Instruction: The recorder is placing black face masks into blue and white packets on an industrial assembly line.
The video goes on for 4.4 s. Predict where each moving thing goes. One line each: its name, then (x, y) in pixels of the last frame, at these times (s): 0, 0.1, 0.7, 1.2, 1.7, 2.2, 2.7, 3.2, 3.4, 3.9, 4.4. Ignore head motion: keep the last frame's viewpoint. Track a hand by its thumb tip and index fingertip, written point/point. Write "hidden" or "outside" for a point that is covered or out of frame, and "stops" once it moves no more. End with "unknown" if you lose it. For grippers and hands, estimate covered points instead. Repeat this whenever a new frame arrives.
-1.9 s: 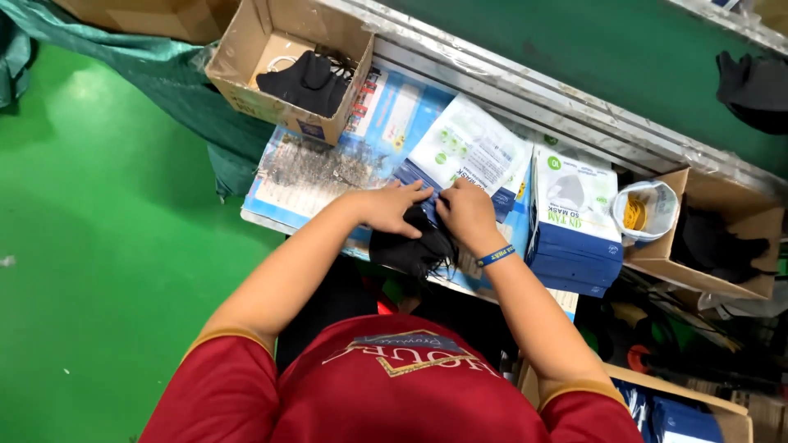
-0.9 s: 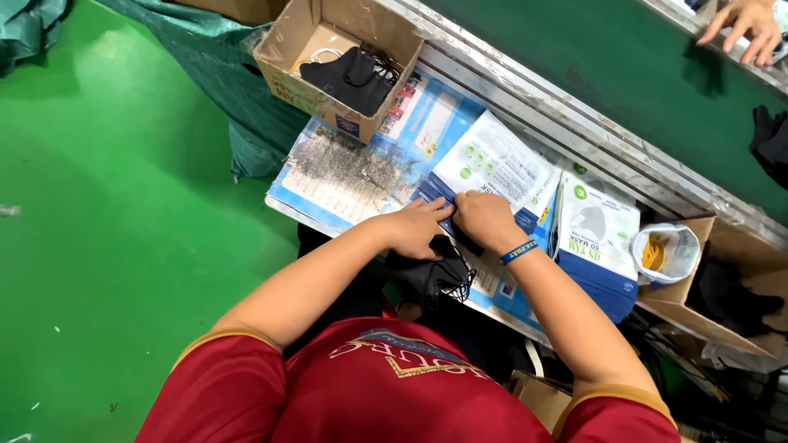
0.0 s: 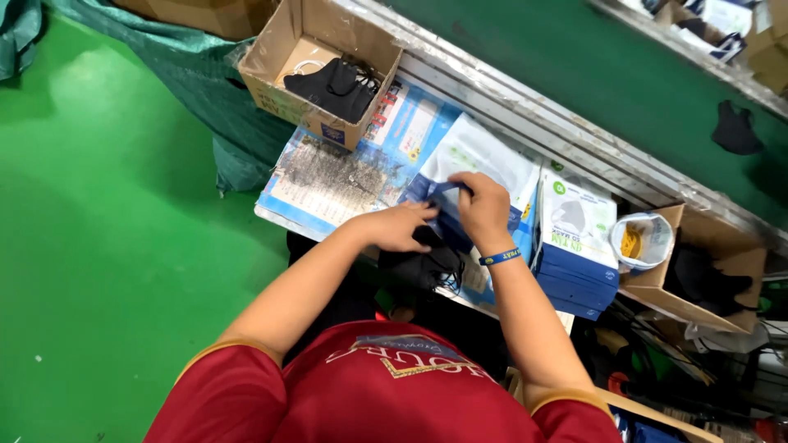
bundle of black face masks: (421, 262) (432, 244) (410, 211) (430, 252) hidden hidden hidden hidden hidden hidden hidden
blue and white mask packet: (474, 175) (455, 181) (477, 197) (471, 253) (461, 282) (469, 278) (483, 259) outside stops
fanned stack of blue and white packets: (468, 187) (468, 187) (468, 187) (468, 187) (468, 187) (468, 187) (468, 187) (445, 224) (441, 224) (475, 190) (471, 193)
blue and white mask packet: hidden hidden hidden (448, 193) (448, 193) (448, 193) (448, 193) (453, 210) (446, 211) (480, 181) (480, 185)
left hand: (427, 252)/(435, 238) (425, 235)/(437, 220) (426, 206)/(428, 194) (432, 273)/(436, 282) (448, 290)/(455, 287) (471, 258)/(476, 221) (476, 211)/(467, 207) (419, 215)/(416, 176) (414, 205)/(405, 166) (408, 192)/(400, 161) (429, 218)/(435, 178)
right hand: (464, 188)/(453, 177) (473, 195)/(460, 184) (431, 217)/(441, 184) (424, 293)/(431, 246) (457, 289)/(453, 257) (485, 260)/(482, 254) (552, 247)/(550, 237) (475, 269)/(485, 233) (452, 260)/(463, 227) (486, 181)/(518, 165) (479, 203)/(503, 185)

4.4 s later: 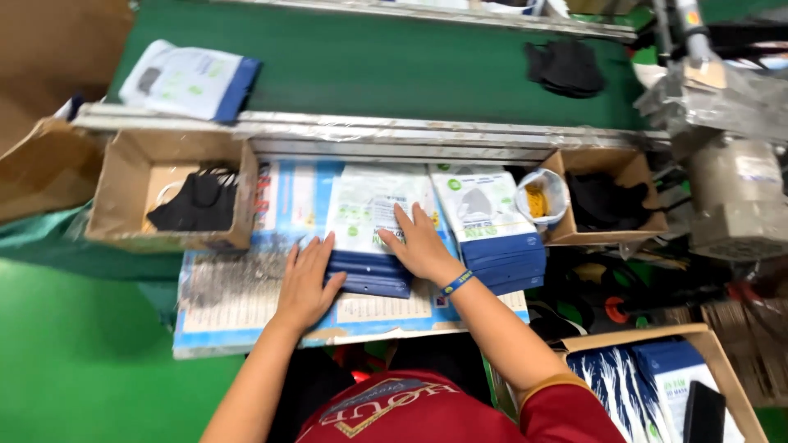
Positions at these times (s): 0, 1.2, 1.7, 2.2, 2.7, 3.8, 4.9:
bundle of black face masks: (566, 68) (363, 58) (318, 265) (303, 322) (265, 380) (381, 339) (383, 330)
left hand: (344, 275)/(330, 236) (370, 76)/(335, 57) (322, 283)/(291, 208) (302, 304)/(294, 273) (290, 351)/(294, 327) (384, 318)/(383, 293) (379, 321)/(385, 298)
right hand: (384, 234)/(399, 204) (373, 89)/(380, 77) (353, 280)/(335, 243) (321, 310)/(315, 281) (383, 274)/(377, 262) (378, 257)/(380, 247) (383, 258)/(384, 249)

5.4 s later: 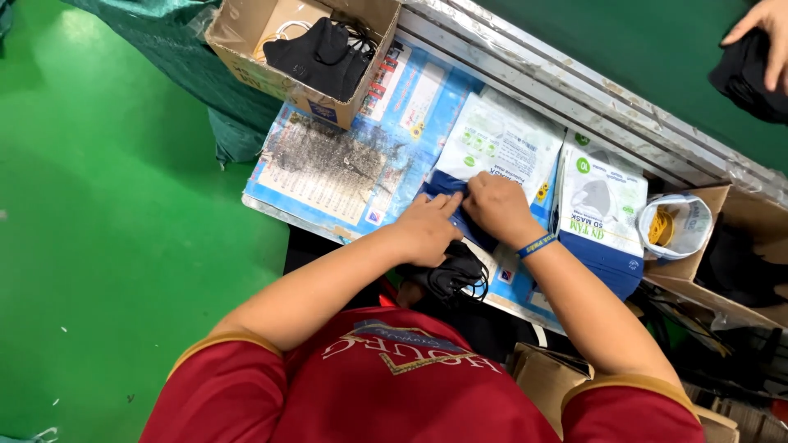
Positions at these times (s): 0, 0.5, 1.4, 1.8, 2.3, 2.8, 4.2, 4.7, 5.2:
bundle of black face masks: (453, 273) (451, 273) (430, 214) hidden hidden hidden hidden hidden hidden
blue and white mask packet: (497, 156) (496, 158) (502, 203) (458, 257) (471, 308) (467, 309) outside outside hidden
bundle of black face masks: hidden hidden outside outside outside outside outside outside (736, 55)
left hand: (442, 261)/(456, 240) (441, 261)/(458, 240) (446, 206)/(448, 191) (442, 262)/(462, 245) (448, 300)/(455, 273) (459, 291)/(446, 282) (432, 192)/(428, 152) (429, 193)/(428, 162) (431, 189)/(431, 161)
right hand: (469, 196)/(477, 191) (478, 198)/(481, 176) (454, 221)/(468, 187) (425, 296)/(415, 261) (471, 299)/(471, 293) (510, 292)/(509, 288) (482, 240)/(529, 218) (485, 241)/(527, 216) (730, 82)/(773, 82)

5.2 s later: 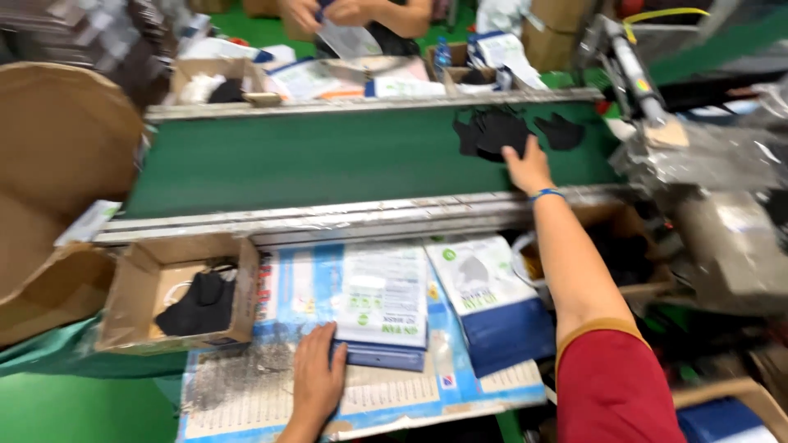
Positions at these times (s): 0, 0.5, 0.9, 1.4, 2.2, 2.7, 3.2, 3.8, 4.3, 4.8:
bundle of black face masks: (494, 134) (353, 160) (357, 168) (321, 364) (339, 426) (377, 428) (394, 429) (337, 398) (328, 413) outside
blue and white mask packet: (384, 298) (384, 298) (384, 298) (384, 298) (384, 298) (386, 294) (379, 300) (375, 345) (379, 360) (375, 420)
left hand: (343, 348)/(331, 326) (328, 193)/(303, 186) (362, 178)/(330, 156) (323, 388)/(270, 314) outside/(311, 406) (374, 419)/(370, 364) (385, 419)/(382, 394) (333, 386)/(333, 365) (342, 406)/(344, 390) outside/(403, 437)
right hand: (502, 151)/(526, 137) (369, 179)/(379, 163) (373, 180)/(385, 161) (349, 384)/(325, 341) outside/(330, 416) (390, 356)/(395, 353) (368, 341)/(353, 331) (360, 366)/(353, 348) (348, 417)/(331, 381) outside

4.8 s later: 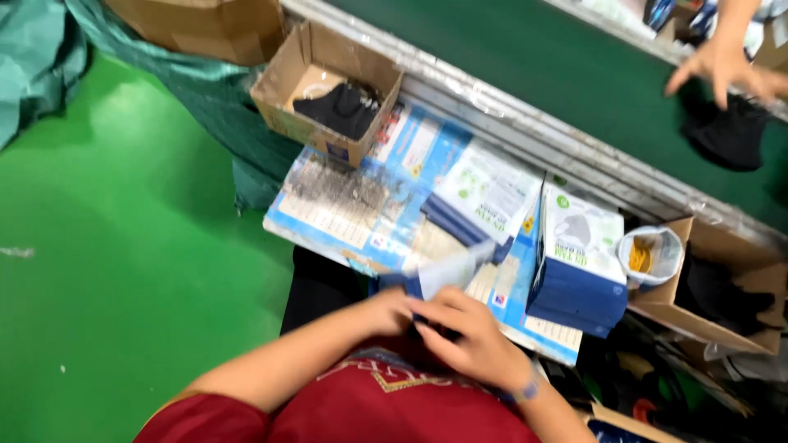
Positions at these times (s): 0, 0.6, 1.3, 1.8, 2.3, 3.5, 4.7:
fanned stack of blue and white packets: (483, 197) (483, 197) (483, 197) (483, 197) (483, 197) (483, 197) (495, 182)
blue and white mask packet: (437, 273) (460, 311) (473, 222) outside stops
blue and white mask packet: (486, 190) (486, 190) (486, 190) (486, 190) (486, 190) (486, 190) (508, 173)
left hand: (436, 312)/(451, 300) (442, 297)/(440, 265) (424, 191)/(423, 192) (415, 214)/(412, 185) (419, 218)/(412, 191) (414, 224)/(414, 205) (406, 224)/(409, 210)
right hand: (421, 321)/(416, 282) (451, 293)/(458, 295) (559, 258)/(551, 251) (491, 256)/(516, 237) (484, 248)/(522, 227) (477, 250)/(515, 228) (499, 252)/(497, 228)

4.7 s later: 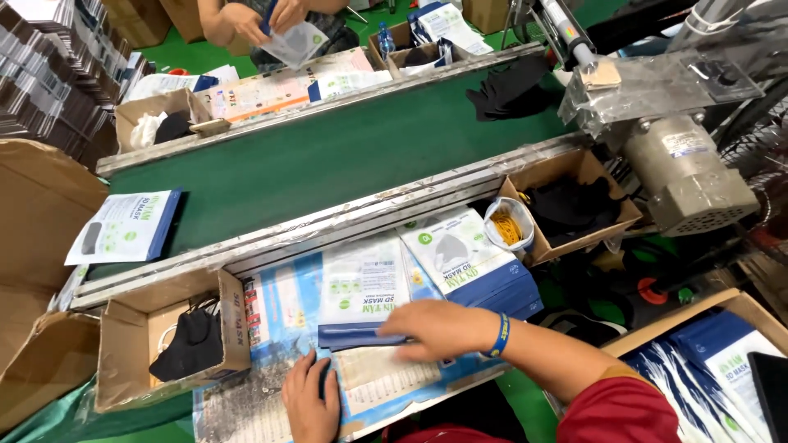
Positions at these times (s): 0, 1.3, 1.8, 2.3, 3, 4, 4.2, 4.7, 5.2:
bundle of black face masks: (512, 91) (317, 171) (334, 188) (302, 435) outside outside outside outside outside
blue and white mask packet: (363, 282) (365, 278) (365, 278) (365, 278) (365, 278) (363, 295) (361, 301) (363, 326) (375, 337)
left hand: (332, 374)/(325, 360) (290, 204)/(268, 198) (330, 204)/(301, 182) (341, 418)/(301, 377) (347, 413)/(326, 388) (381, 430)/(362, 373) (386, 434)/(373, 406) (331, 430)/(336, 399) (322, 412)/(318, 393)
right hand: (401, 361)/(387, 336) (331, 177)/(350, 154) (370, 175)/(362, 162) (349, 415)/(335, 383) (363, 413)/(333, 389) (374, 370)/(372, 364) (368, 362)/(367, 353) (354, 355)/(347, 356) (342, 410)/(320, 386)

